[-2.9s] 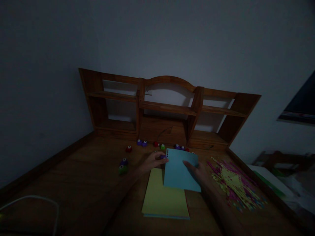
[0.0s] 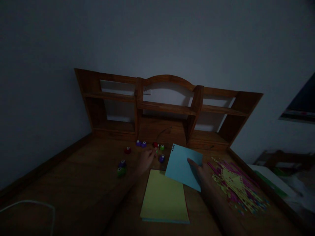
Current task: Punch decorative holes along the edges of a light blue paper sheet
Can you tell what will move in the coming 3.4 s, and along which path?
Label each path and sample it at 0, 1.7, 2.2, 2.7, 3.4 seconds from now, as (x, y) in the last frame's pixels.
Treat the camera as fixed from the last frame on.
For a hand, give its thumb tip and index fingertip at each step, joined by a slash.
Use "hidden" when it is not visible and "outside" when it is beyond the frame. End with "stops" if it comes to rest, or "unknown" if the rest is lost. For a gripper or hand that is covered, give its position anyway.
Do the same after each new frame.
light blue paper sheet: (185, 167) (200, 152) hidden hidden (181, 164)
left hand: (156, 148)/(157, 157) (157, 149)/(151, 160) (156, 151)/(156, 153) (158, 151)/(152, 162) (159, 151)/(152, 162)
right hand: (192, 159)/(192, 163) (202, 156)/(204, 154) unknown

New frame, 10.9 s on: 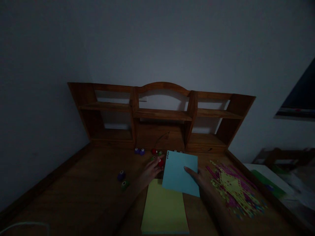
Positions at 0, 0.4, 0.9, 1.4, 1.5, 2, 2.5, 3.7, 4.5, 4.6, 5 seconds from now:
red craft punch: (151, 160) (162, 164) (161, 165) (162, 166) (162, 166) (161, 165) (161, 166) (163, 170) stops

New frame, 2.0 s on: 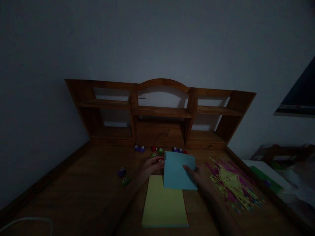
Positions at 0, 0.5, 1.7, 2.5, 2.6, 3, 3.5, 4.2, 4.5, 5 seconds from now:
left hand: (163, 162)/(165, 159) (164, 162)/(164, 160) (166, 169)/(167, 164) stops

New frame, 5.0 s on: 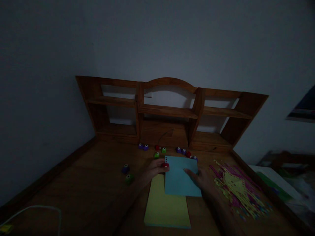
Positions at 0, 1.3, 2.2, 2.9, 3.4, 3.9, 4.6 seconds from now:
left hand: (169, 170)/(169, 165) (168, 163)/(168, 161) (167, 162)/(168, 161) (168, 164)/(169, 162) (167, 164)/(169, 162) (165, 161)/(168, 161) (170, 168)/(170, 165)

